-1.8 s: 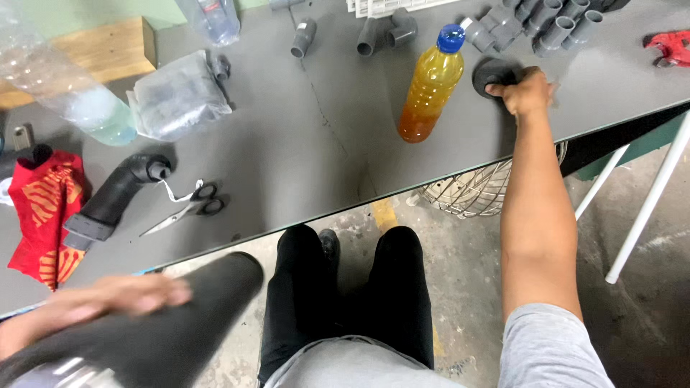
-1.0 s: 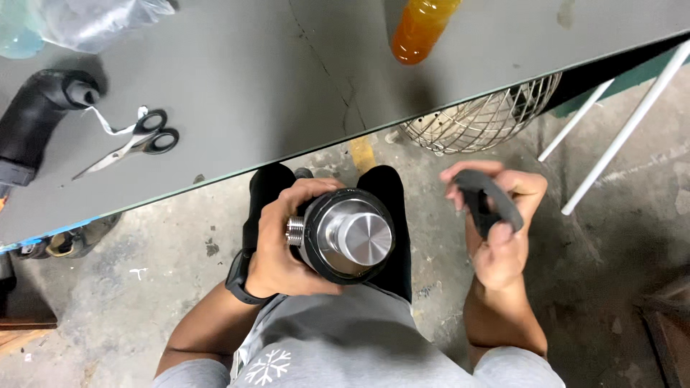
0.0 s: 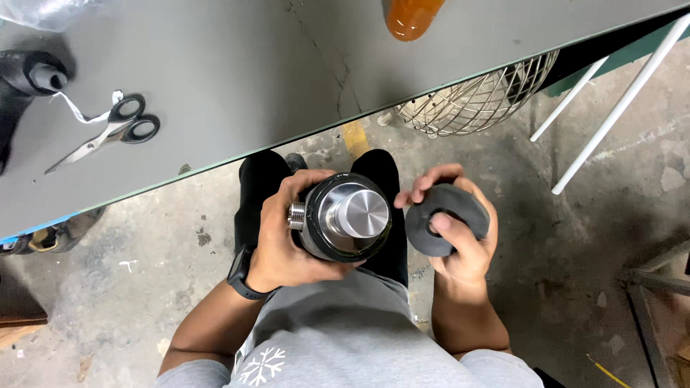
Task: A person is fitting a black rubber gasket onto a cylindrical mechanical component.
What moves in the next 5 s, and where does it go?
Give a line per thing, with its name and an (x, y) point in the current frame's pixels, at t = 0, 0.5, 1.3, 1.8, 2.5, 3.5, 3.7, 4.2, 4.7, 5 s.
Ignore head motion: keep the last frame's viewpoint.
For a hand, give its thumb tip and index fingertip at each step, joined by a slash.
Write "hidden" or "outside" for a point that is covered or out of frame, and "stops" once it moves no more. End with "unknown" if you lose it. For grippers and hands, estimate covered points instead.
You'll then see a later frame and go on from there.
black foam-wrapped cylinder with steel cap: (343, 218) (346, 207) (342, 202) (352, 205) (364, 226) (357, 229) stops
black rubber ring gasket: (446, 220) (441, 206) (440, 193) (437, 226) (429, 250) (416, 258) (416, 260) (416, 261) (412, 266) (418, 264)
left hand: (357, 259)/(323, 182) (357, 245)/(327, 170) (357, 241)/(329, 164) (364, 241)/(338, 168) (364, 265)/(349, 185) (361, 266)/(347, 187) (361, 261)/(344, 188) (364, 259)/(343, 186) stops
right hand: (436, 216)/(447, 217) (391, 210)/(448, 210) (445, 189)/(473, 171) (436, 232)/(451, 204) (422, 234)/(435, 235) (429, 240)/(415, 247) (428, 242)/(418, 247) (419, 241)/(424, 242) (419, 249)/(417, 249) (421, 246)/(423, 245)

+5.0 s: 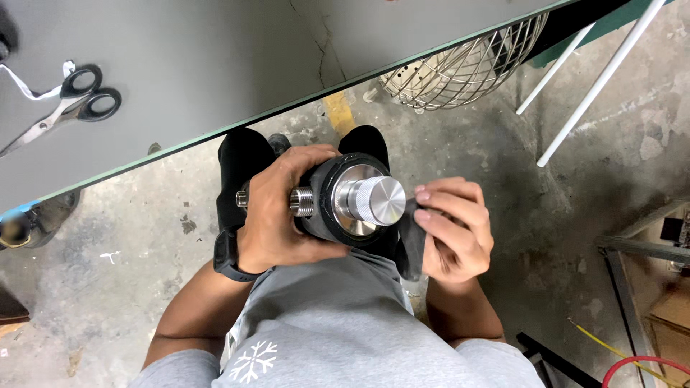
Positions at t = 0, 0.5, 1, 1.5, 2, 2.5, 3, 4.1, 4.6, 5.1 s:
black foam-wrapped cylinder with steel cap: (346, 202) (344, 201) (344, 200) (345, 193) (351, 190) (362, 187) (352, 182) (346, 185) stops
black rubber ring gasket: (411, 238) (400, 246) (402, 248) (424, 253) (466, 208) outside (491, 139) (408, 205) (400, 205) (446, 204)
left hand: (359, 237)/(327, 158) (358, 234)/(322, 160) (362, 234)/(323, 161) (370, 222)/(322, 154) (370, 223)/(336, 154) (378, 230)/(348, 150) (366, 224)/(333, 144) (361, 223)/(327, 148) (359, 217)/(322, 149) (361, 221)/(328, 149)
right hand: (413, 219)/(415, 218) (409, 229)/(404, 230) (417, 228)/(411, 229) (405, 235)/(416, 217) (444, 189)/(437, 197) outside (476, 131)/(493, 122) (423, 195)/(416, 200) (419, 192)/(405, 195) (434, 181)/(442, 180)

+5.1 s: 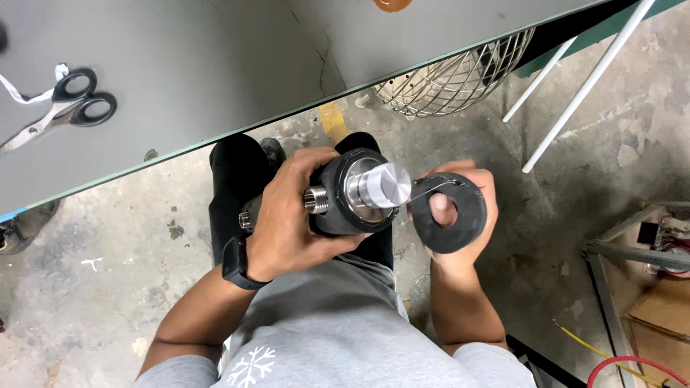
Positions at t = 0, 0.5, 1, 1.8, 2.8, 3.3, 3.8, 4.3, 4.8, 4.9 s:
black rubber ring gasket: (448, 212) (410, 215) (408, 213) (434, 209) (421, 213) (439, 220) (426, 201) (419, 215) stops
left hand: (365, 229)/(334, 158) (369, 230)/(333, 156) (373, 231)/(337, 157) (368, 224)/(332, 151) (365, 236)/(335, 163) (370, 247)/(340, 164) (369, 241)/(338, 163) (365, 244)/(333, 166) (368, 244)/(334, 170) (368, 240)/(333, 173)
right hand: (437, 190)/(443, 189) (420, 198)/(428, 201) (424, 201)/(422, 205) (427, 197)/(443, 184) (440, 203)/(435, 199) (433, 202)/(446, 186) (445, 195)/(435, 185) (439, 200)/(434, 191) (441, 202)/(431, 196) (439, 203)/(427, 196)

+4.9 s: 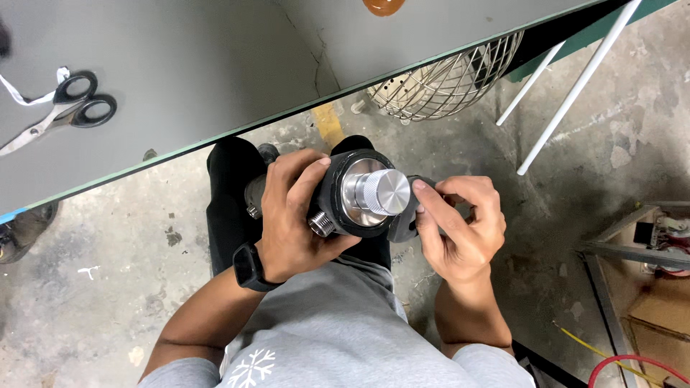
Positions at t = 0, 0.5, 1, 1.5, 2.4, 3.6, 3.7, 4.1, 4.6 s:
black foam-wrapped cylinder with steel cap: (353, 194) (352, 193) (341, 175) (344, 182) (332, 168) (340, 176) (339, 175) (341, 175) (344, 168)
black rubber ring gasket: (410, 210) (414, 202) (434, 190) (420, 187) (416, 173) (403, 183) (405, 186) (411, 188) (428, 178)
left hand: (362, 231)/(326, 165) (361, 232)/(326, 162) (358, 212)/(316, 145) (362, 218)/(334, 143) (355, 195)/(318, 135) (354, 207)/(326, 139) (355, 207)/(325, 139) (355, 206)/(323, 136) (367, 202)/(322, 132)
right hand: (430, 194)/(418, 187) (433, 193)/(428, 186) (421, 185)/(428, 167) (414, 180)/(432, 165) (420, 172)/(424, 167) (409, 190)/(385, 186) (414, 194)/(388, 187) (414, 194)/(393, 192) (434, 170)/(434, 157)

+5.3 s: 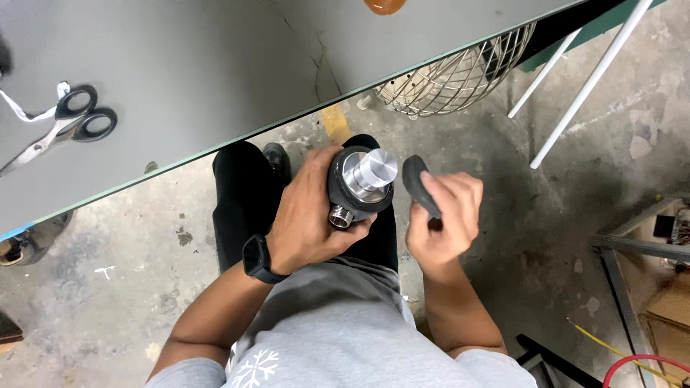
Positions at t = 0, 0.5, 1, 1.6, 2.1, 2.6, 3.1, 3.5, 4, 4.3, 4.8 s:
black foam-wrapped cylinder with steel cap: (359, 183) (359, 184) (357, 184) (355, 184) (338, 182) (341, 181) (350, 185) (346, 186) (349, 188) (351, 188) (328, 165)
black rubber ring gasket: (420, 186) (411, 196) (408, 197) (410, 202) (427, 190) (432, 177) (407, 210) (397, 217) (404, 217) (406, 217) (442, 184)
left hand: (372, 216)/(345, 145) (372, 212)/(345, 148) (371, 211)/(342, 147) (375, 211)/(336, 145) (369, 212)/(322, 142) (366, 217)/(321, 128) (380, 222)/(343, 139) (376, 222)/(341, 142) (374, 218)/(342, 142) (373, 217)/(340, 143) (366, 208)/(305, 118)
right hand: (425, 184)/(422, 174) (417, 197)/(399, 189) (419, 196)/(397, 188) (423, 204)/(401, 194) (435, 182)/(452, 172) (463, 177)/(451, 165) (403, 239)/(417, 226) (395, 248)/(401, 235) (402, 237)/(396, 219) (408, 238)/(399, 219) (473, 180)/(459, 164)

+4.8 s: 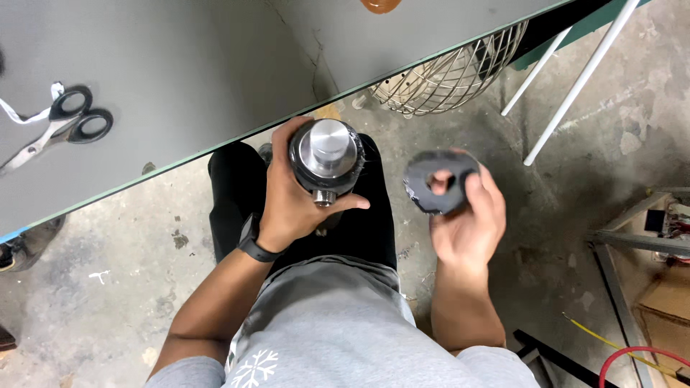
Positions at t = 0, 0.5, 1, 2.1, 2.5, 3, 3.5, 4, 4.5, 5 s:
black foam-wrapped cylinder with steel cap: (327, 164) (340, 178) (344, 169) (343, 171) (342, 170) (341, 167) (319, 168) (332, 184) (352, 195) (353, 190)
black rubber ring gasket: (440, 181) (423, 169) (409, 179) (398, 186) (396, 190) (403, 188) (414, 170) (416, 157) (414, 188) (416, 188)
left hand: (365, 206)/(303, 117) (363, 211)/(321, 109) (374, 196)/(315, 126) (360, 175)/(316, 136) (360, 174)/(315, 135) (358, 173)/(313, 131) (358, 187)/(291, 112) (349, 213)/(318, 126) (361, 225)/(340, 155) (358, 221)/(339, 154)
right hand: (471, 177)/(456, 161) (455, 174)/(444, 150) (411, 202)/(412, 175) (377, 209)/(376, 190) (378, 211)/(374, 195) (389, 211)/(383, 194) (449, 172)/(438, 154) (446, 173)/(435, 146) (414, 203)/(420, 177) (392, 217)/(398, 195)

